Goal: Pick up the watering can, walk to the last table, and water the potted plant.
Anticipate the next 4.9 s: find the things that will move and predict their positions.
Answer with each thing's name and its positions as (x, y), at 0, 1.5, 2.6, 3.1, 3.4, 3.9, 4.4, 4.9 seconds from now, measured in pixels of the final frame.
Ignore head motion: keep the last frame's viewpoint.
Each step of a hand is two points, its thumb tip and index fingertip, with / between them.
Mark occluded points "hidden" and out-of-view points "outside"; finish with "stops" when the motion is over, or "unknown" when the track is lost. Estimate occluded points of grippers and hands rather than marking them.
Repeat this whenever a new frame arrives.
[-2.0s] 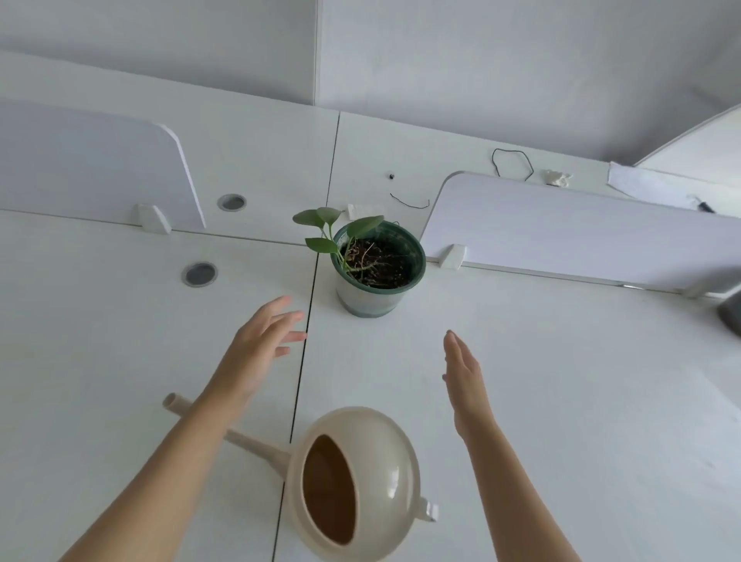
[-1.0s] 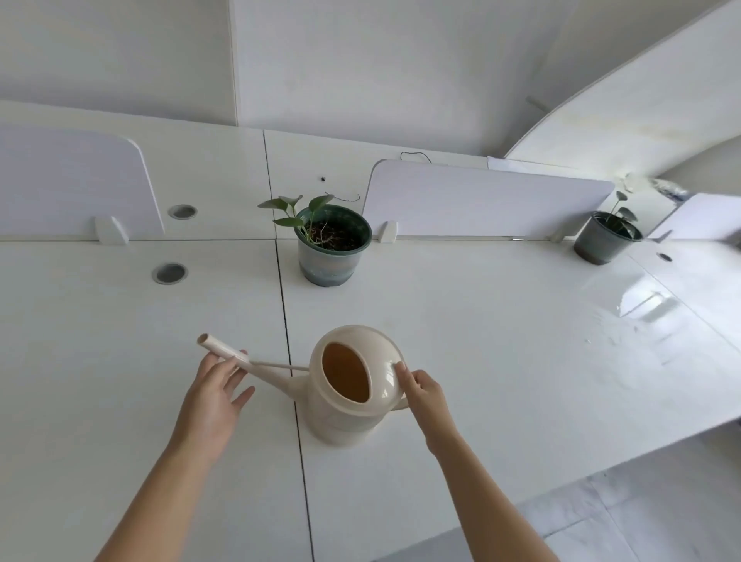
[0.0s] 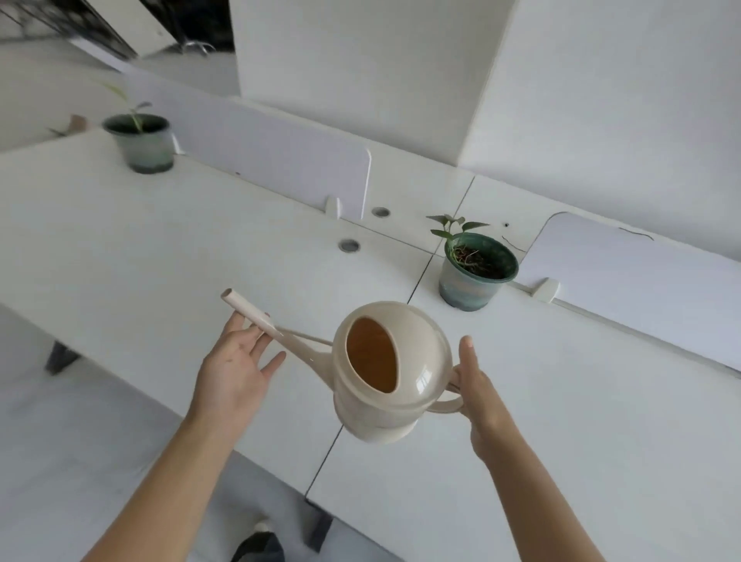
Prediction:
cream watering can: (387, 371) outside outside outside (29, 151) (69, 139) (79, 147) (88, 142)
left hand: (255, 327)/(257, 293) outside outside outside (7, 118)/(24, 107) (64, 111)/(84, 108) (87, 124)/(110, 125) (100, 122)/(124, 125)
right hand: (462, 335)/(426, 388) outside outside outside (44, 131)/(12, 143) (67, 113)/(37, 120) (66, 113)/(41, 120) (68, 103)/(49, 119)

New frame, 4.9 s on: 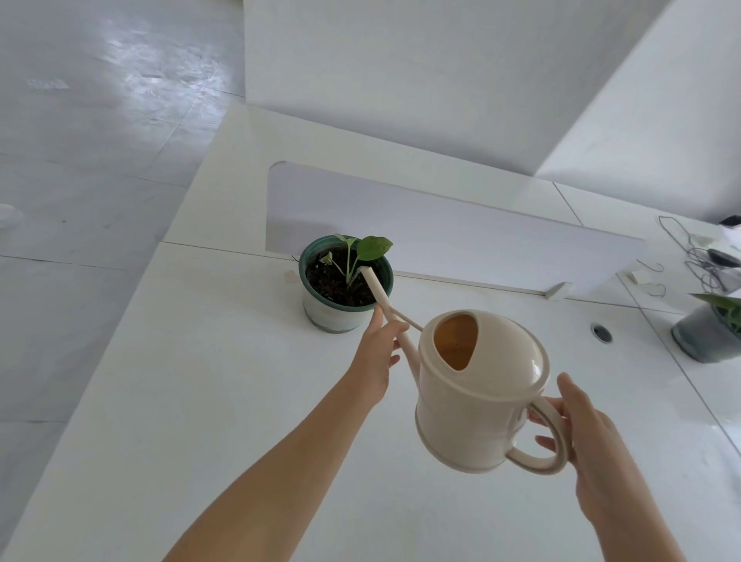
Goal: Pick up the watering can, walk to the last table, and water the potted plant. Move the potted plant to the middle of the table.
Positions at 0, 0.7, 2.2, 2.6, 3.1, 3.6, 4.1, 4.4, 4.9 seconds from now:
cream watering can: (477, 389) (447, 380) (352, 490) (278, 513) (245, 515) stops
left hand: (408, 325)/(387, 298) (380, 315)/(368, 294) (242, 460)/(238, 415) (117, 538)/(114, 479) (116, 555)/(106, 503) (312, 350)/(293, 317) (302, 264)/(287, 265) (311, 254)/(302, 248) (301, 270)/(275, 261)
right hand: (550, 378)/(520, 415) (513, 366)/(483, 399) (432, 506)/(411, 548) (343, 508)/outside (341, 481)/(332, 517) (404, 359)/(402, 370) (383, 292)/(387, 274) (384, 286)/(383, 270) (399, 267)/(395, 268)

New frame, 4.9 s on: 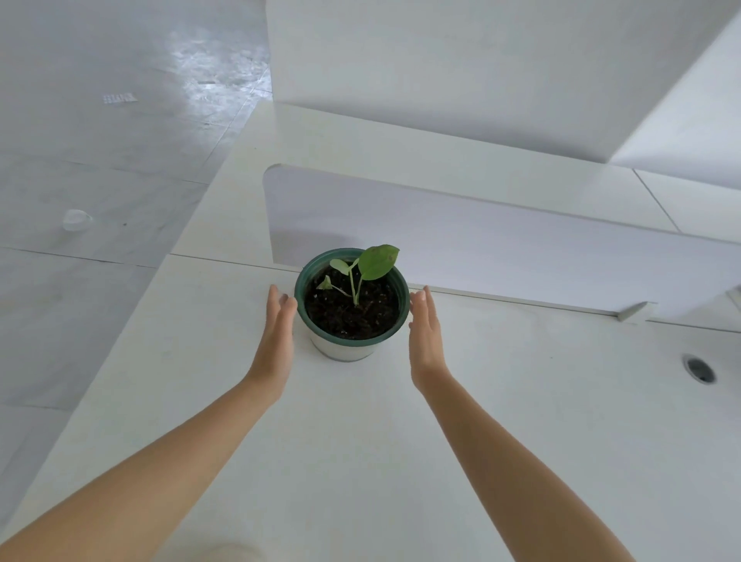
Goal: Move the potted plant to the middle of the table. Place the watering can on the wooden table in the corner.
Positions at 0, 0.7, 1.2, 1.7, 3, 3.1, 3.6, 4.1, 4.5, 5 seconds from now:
cream watering can: (226, 554) (226, 554) (226, 554) outside outside outside hidden hidden hidden hidden
left hand: (293, 294)/(271, 280) (228, 310)/(197, 289) outside outside outside unknown
right hand: (414, 290)/(415, 287) (421, 336)/(428, 322) outside outside unknown

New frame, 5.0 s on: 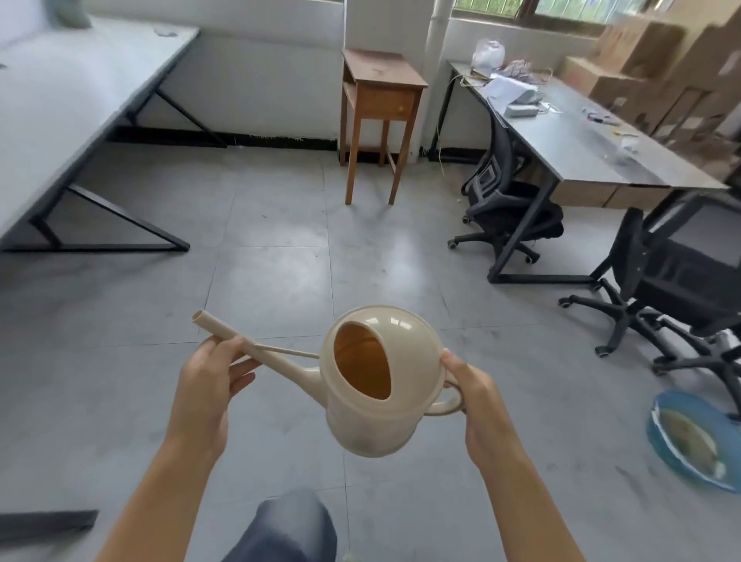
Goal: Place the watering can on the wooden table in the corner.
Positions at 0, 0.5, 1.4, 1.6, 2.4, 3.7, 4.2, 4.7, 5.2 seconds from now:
cream watering can: (379, 380) (384, 233) (403, 126) (407, 118) (420, 79) (396, 59) (391, 51) (384, 47) (380, 50)
left hand: (243, 337)/(258, 342) (297, 186)/(306, 188) (349, 92)/(356, 91) (355, 85)/(362, 84) (385, 49)/(388, 53) (366, 36)/(368, 33) (365, 26)/(368, 25) (362, 23)/(361, 24) (361, 26)/(358, 25)
right hand: (433, 348)/(411, 365) (420, 200)/(408, 225) (428, 101)/(419, 106) (430, 88)/(421, 102) (439, 56)/(433, 57) (407, 38)/(402, 46) (402, 31)/(398, 36) (395, 28)/(391, 33) (396, 28)/(392, 37)

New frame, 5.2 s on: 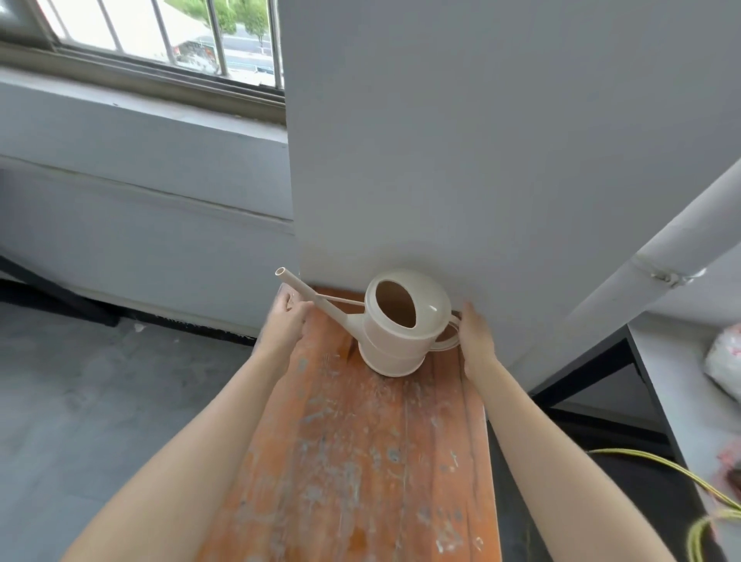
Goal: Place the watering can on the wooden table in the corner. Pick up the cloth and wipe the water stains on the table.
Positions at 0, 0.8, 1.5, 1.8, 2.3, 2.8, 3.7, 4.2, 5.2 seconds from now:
left hand: (310, 300)/(309, 283) outside outside outside outside outside outside outside outside
right hand: (464, 299)/(445, 309) outside outside outside outside outside outside outside outside

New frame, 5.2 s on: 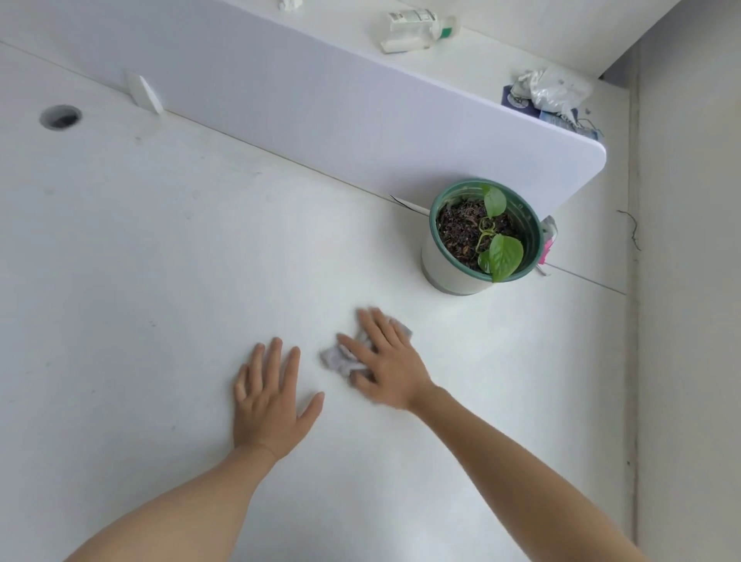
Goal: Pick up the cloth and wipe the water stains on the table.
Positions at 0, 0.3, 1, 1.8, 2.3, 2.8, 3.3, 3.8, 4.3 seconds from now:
gray cloth: (366, 349) (534, 337) (371, 256) (432, 448) (378, 504) outside outside outside outside
left hand: (314, 392)/(290, 352) (314, 391)/(290, 355) (315, 378)/(290, 356) (320, 396)/(295, 352) (307, 377)/(301, 345) (219, 553)/(239, 534) outside outside outside
right hand: (353, 372)/(344, 339) (519, 332)/(538, 321) (362, 267)/(370, 236) (403, 452)/(410, 433) (388, 529)/(383, 502) outside outside outside outside

